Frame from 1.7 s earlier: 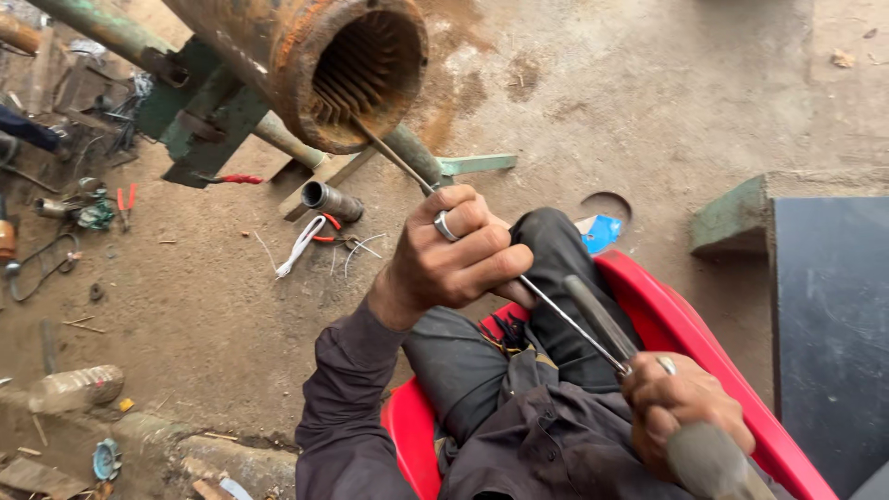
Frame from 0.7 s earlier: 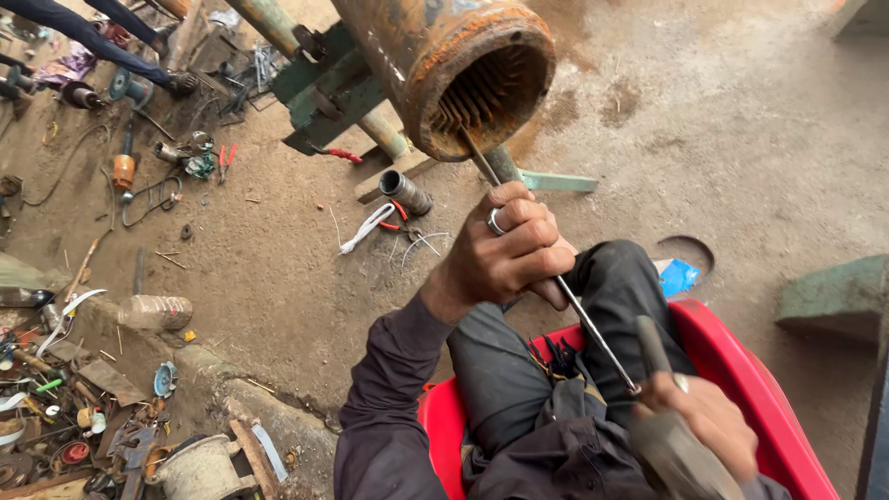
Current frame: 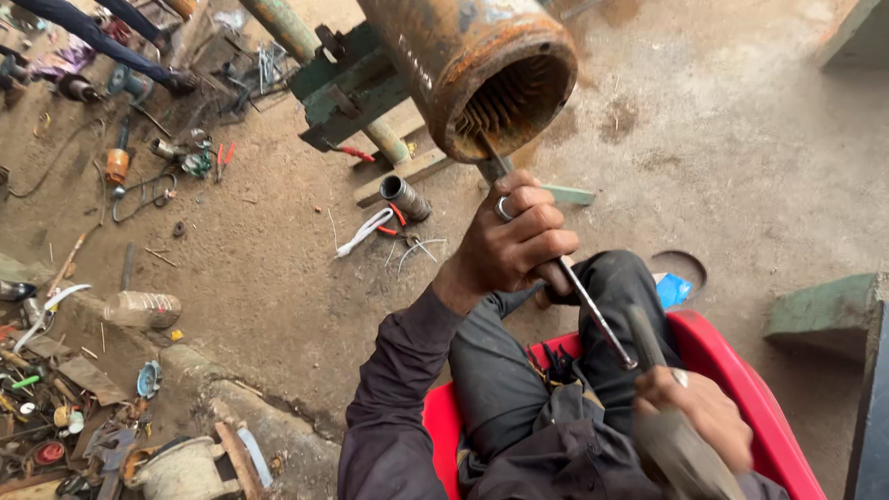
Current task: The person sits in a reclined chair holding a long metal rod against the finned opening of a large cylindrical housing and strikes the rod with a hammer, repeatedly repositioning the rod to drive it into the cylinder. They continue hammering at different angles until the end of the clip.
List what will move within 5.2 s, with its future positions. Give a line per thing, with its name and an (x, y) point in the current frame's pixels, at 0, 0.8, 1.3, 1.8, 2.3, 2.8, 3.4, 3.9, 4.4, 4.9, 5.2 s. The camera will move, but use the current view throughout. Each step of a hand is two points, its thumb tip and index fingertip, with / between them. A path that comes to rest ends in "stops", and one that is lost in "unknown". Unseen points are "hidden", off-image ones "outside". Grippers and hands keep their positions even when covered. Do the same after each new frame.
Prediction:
long thin metal rod: (558, 258) (551, 244) (540, 241) (532, 226) (544, 218) (520, 228) (559, 208) (555, 201) (513, 215) (513, 190) (524, 189)
hammer with metal handle: (681, 444) (688, 437) (686, 442) (702, 451) (652, 385) (632, 427) (735, 387) (712, 414) (613, 354) (576, 316) (636, 357)
left hand: (582, 277)/(570, 242) (573, 247)/(576, 217) (564, 224)/(561, 222) (588, 284)/(584, 263) (589, 284)/(614, 267) (559, 295)/(575, 276) (609, 272)/(613, 248) (593, 250)/(601, 229) (543, 246)/(544, 229) (532, 215)/(541, 199) (539, 213)/(567, 203)
right hand: (648, 391)/(655, 382) (652, 366)/(662, 368) (636, 380)/(643, 368) (648, 376)/(657, 387) (620, 359)/(639, 344) (579, 359)/(600, 363) (747, 431)/(743, 402) (666, 332)/(668, 334) (582, 327)/(600, 314) (563, 294)/(583, 285) (595, 314)/(619, 308)

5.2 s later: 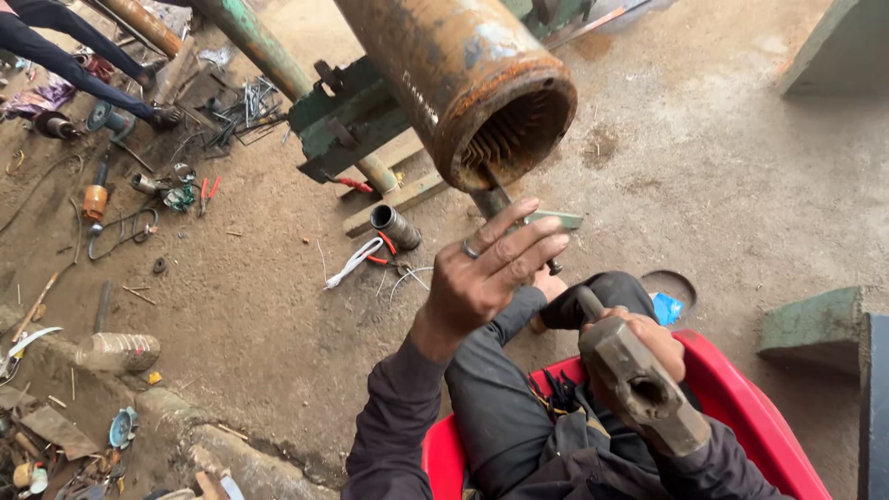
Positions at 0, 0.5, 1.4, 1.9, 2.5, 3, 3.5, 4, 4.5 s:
long thin metal rod: (521, 218) (507, 208) (494, 186) (448, 208) (440, 237) (456, 253) (455, 278) (457, 337) (440, 248)
hammer with metal handle: (639, 382) (598, 338) (552, 254) (628, 322) (678, 331) (659, 344) (671, 344) (687, 345) (688, 345)
left hand: (536, 242)/(564, 231) (518, 228)/(537, 215) (486, 195)/(506, 184) (436, 194)/(453, 190) (470, 310)/(464, 274) (473, 310)/(474, 257) (490, 272)/(472, 269) outside (479, 286)/(466, 288)
right hand: (594, 340)/(618, 332) (588, 285)/(553, 307) (528, 269)/(544, 242) (595, 306)/(613, 276) (627, 305)/(638, 314) (612, 317)/(624, 325) (625, 315)/(641, 330) (637, 312)/(649, 326) (637, 311)/(648, 325)

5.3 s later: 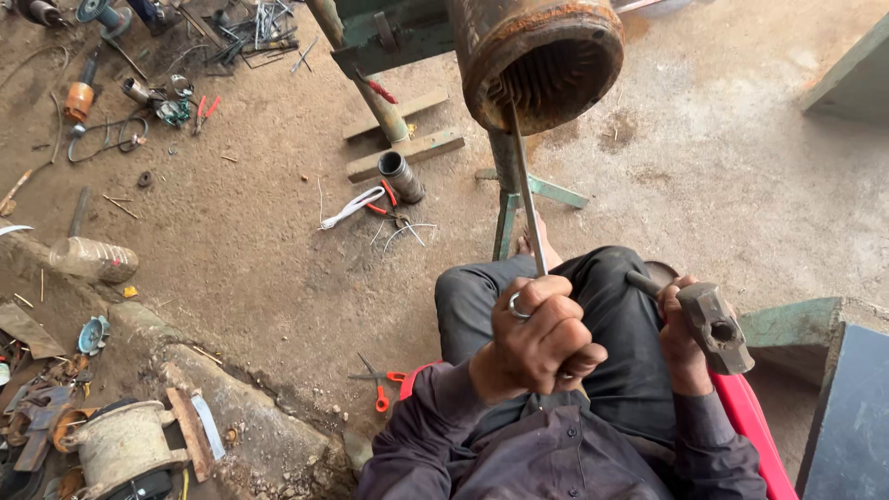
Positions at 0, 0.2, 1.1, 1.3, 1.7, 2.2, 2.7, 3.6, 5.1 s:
long thin metal rod: (535, 243) (542, 276) (626, 316) (614, 309) (606, 296) (610, 295) (642, 354) (753, 196) (686, 260)
hammer with metal handle: (713, 326) (711, 326) (672, 320) (671, 323) (678, 327) (681, 328) outside outside (765, 488)
left hand: (593, 353)/(575, 340) (649, 461)/(600, 412) (723, 490)/(677, 482) (695, 490)/(666, 448) (672, 463)/(650, 417) (648, 427)/(631, 357) (664, 375)/(633, 346) (824, 262)/(779, 214) (713, 290)/(690, 245)
right hand: (667, 288)/(665, 309) (666, 289)/(668, 304) (638, 289)/(644, 298) (643, 287)/(649, 294) (651, 289)/(667, 284) (658, 316)/(659, 300) (671, 480)/(674, 488) outside/(885, 487) (738, 428)/(718, 427)

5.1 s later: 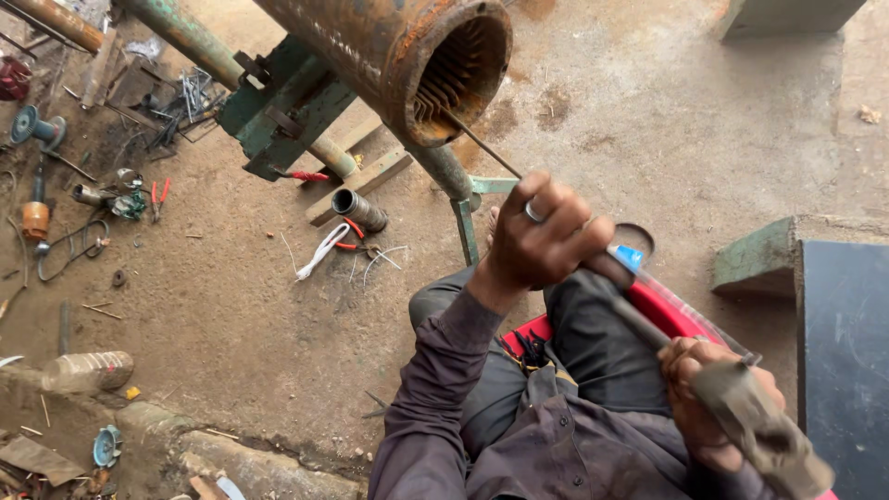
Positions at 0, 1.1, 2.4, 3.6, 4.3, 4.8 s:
long thin metal rod: (600, 243) (561, 236) (516, 245) (507, 226) (503, 208) (489, 206)
hammer with metal handle: (753, 424) (764, 435) (664, 414) (728, 414) (622, 348) (640, 356)
left hand: (629, 265)/(600, 227) (591, 265)/(554, 214) (542, 249)/(539, 232) (535, 244)/(544, 241) (528, 224)/(535, 219) (514, 241)/(531, 216)
right hand: (716, 373)/(699, 376) (743, 397)/(720, 378) (606, 367)/(631, 345) (667, 389)/(642, 386) (626, 323)/(599, 336) (599, 329)/(600, 329)

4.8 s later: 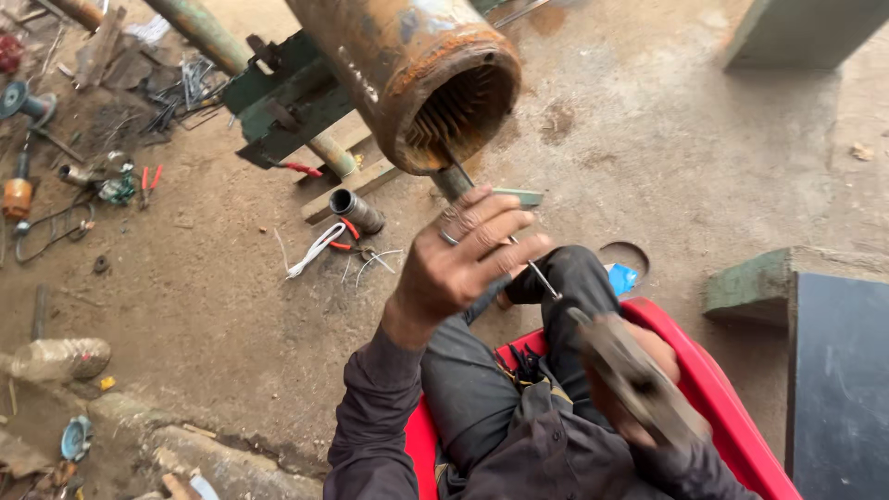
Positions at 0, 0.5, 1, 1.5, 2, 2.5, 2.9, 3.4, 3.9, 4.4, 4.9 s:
long thin metal rod: (500, 222) (492, 223) (485, 214) (477, 198) (464, 181) (469, 176) (529, 315) (533, 321) (609, 282) (652, 198) (611, 207)
hammer with metal handle: (636, 378) (611, 398) (620, 385) (561, 312) (520, 255) (593, 292) (624, 306) (638, 326) (786, 463) (884, 403) (761, 366)
left hand: (523, 258)/(542, 235) (514, 257)/(528, 237) (508, 242)/(508, 220) (464, 202)/(487, 182) (446, 182)/(471, 162) (471, 175)/(473, 153) (592, 421)/(613, 432) (588, 412)/(603, 419) (699, 368)/(720, 363) (778, 263)/(813, 247) (690, 254)/(727, 233)
right hand: (596, 348)/(597, 348) (564, 344)/(567, 337) (556, 316)/(560, 303) (512, 289)/(530, 270) (510, 265)/(509, 255) (563, 282)/(569, 285) (585, 290)/(595, 291) (600, 312)/(604, 315) (746, 397)/(732, 390) (796, 359)/(786, 379) (713, 327)/(693, 350)

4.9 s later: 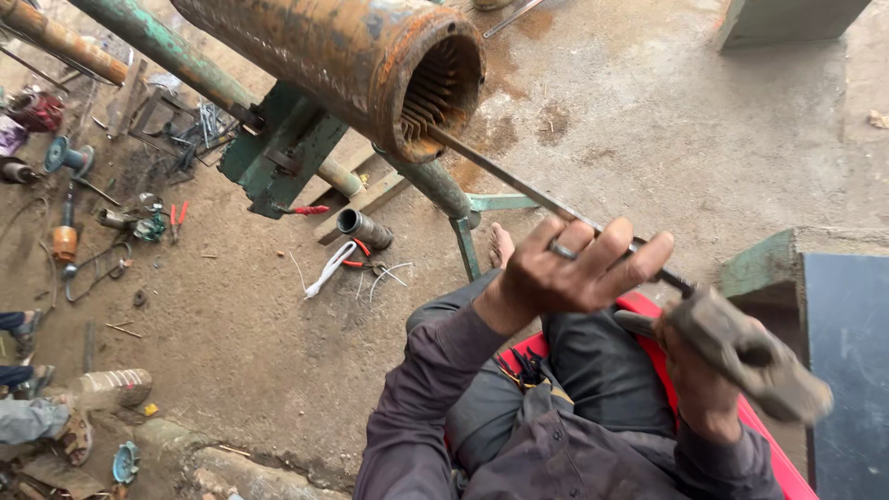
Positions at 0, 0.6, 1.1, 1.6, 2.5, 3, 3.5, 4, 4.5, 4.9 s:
long thin metal rod: (563, 211) (541, 223) (521, 207) (490, 224) (473, 208) (466, 200) (446, 198) (449, 193) (433, 198) (393, 229)
hammer with metal handle: (747, 356) (761, 402) (681, 340) (642, 365) (640, 362) (615, 344) (526, 284) (544, 285) (570, 303) (585, 327)
left hand: (643, 251)/(673, 228) (612, 266)/(639, 244) (575, 246)/(605, 225) (545, 271)/(556, 239) (497, 225)/(518, 211) (481, 216)/(497, 197) (454, 215)/(472, 190) (441, 191)/(459, 169) (445, 193)/(435, 172) (399, 227)/(397, 211)
right hand: (696, 319)/(680, 343) (684, 337)/(661, 347) (648, 327)/(654, 328) (601, 319)/(607, 319) (585, 303)/(593, 280) (560, 304)/(566, 279) (514, 288)/(523, 268) (503, 258)/(510, 245) (543, 276)/(543, 273) (560, 320)/(569, 303)

